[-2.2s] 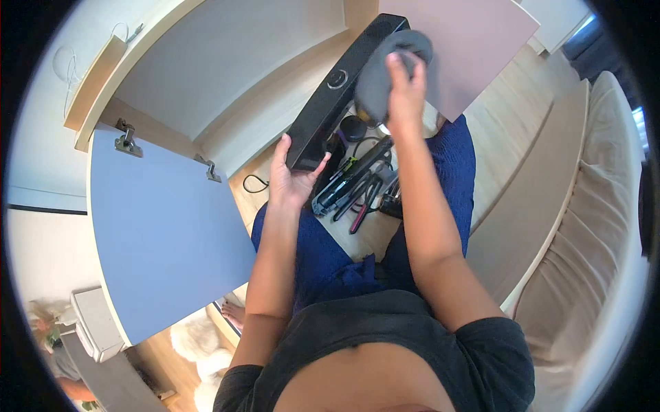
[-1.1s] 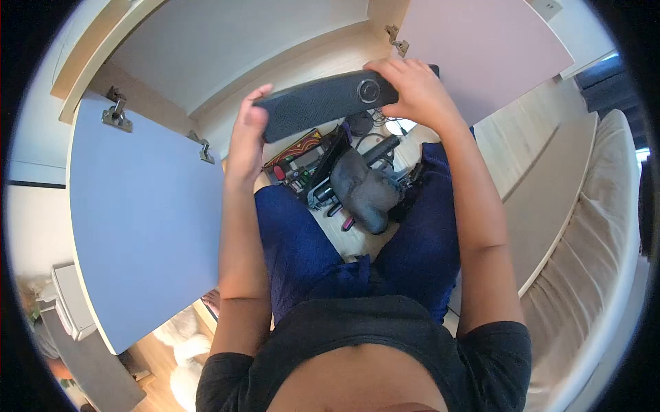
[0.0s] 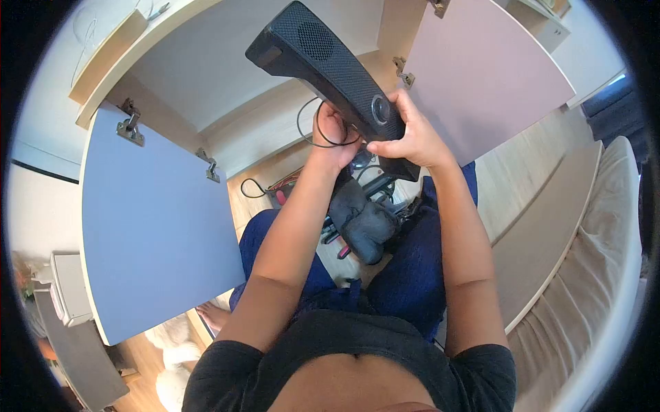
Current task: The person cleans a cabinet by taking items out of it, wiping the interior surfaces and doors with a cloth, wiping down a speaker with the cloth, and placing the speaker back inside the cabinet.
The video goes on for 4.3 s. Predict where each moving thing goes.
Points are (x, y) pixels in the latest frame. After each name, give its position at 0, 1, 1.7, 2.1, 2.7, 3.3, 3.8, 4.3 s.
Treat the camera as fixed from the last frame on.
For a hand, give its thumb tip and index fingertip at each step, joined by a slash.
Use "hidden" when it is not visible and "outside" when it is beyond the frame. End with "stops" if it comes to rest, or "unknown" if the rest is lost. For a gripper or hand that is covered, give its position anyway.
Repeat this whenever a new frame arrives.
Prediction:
black soundbar speaker with cable: (356, 98) (441, 85) (362, 102) (373, 101) (423, 97) (352, 122) (346, 125) (398, 121)
left hand: (334, 88)/(357, 79) (311, 111)/(314, 122) (343, 75)/(367, 70) (321, 93)/(359, 93) (328, 175)/(329, 173) (313, 89)/(304, 80) (306, 89)/(344, 81) (340, 143)/(349, 131)
right hand: (370, 147)/(381, 107) (421, 127)/(444, 82) (360, 153)/(365, 100) (369, 144)/(365, 96) (413, 134)/(400, 87) (358, 173)/(349, 121) (340, 177)/(358, 102) (392, 159)/(376, 107)

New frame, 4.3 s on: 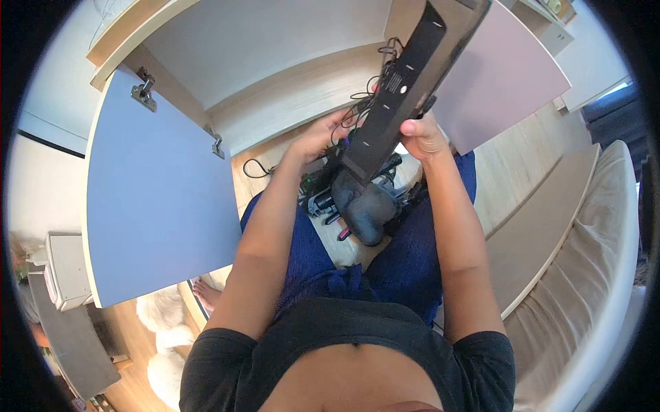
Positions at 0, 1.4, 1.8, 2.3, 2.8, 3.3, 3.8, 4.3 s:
black soundbar speaker with cable: (404, 95) (338, 65) (341, 66) (342, 64) (341, 66) (342, 67) (345, 61) (345, 58)
left hand: (347, 119)/(355, 111) (340, 86)/(331, 57) (341, 81)/(342, 52) (342, 79)/(338, 56) (341, 60)/(345, 54) (331, 58)/(332, 50) (325, 53)/(323, 54) (332, 66)/(323, 56)
right hand: (399, 126)/(384, 83) (353, 75)/(337, 55) (357, 79)/(343, 57) (354, 69)/(353, 51) (347, 77)/(350, 51) (356, 79)/(346, 56) (363, 71)/(351, 50) (364, 66)/(351, 47)

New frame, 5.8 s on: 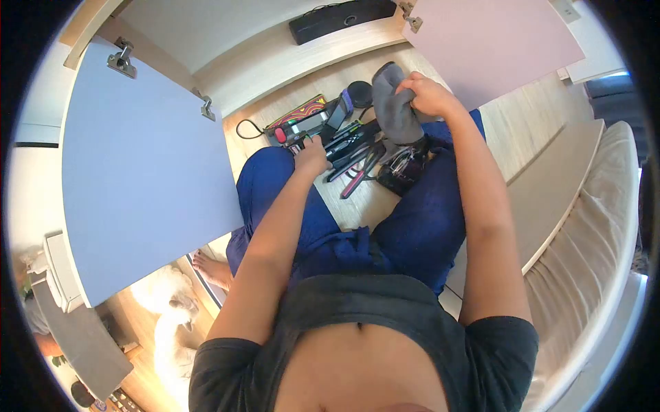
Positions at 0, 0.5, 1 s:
gray cleaning cloth: (395, 105) (391, 98) (361, 67)
black hair straightener: (346, 144) (338, 132) (325, 113)
left hand: (330, 167)/(314, 141) (326, 132)/(324, 129) (305, 124)/(305, 112)
right hand: (415, 101)/(397, 92) (408, 88)/(388, 69) (342, 69)/(362, 57)

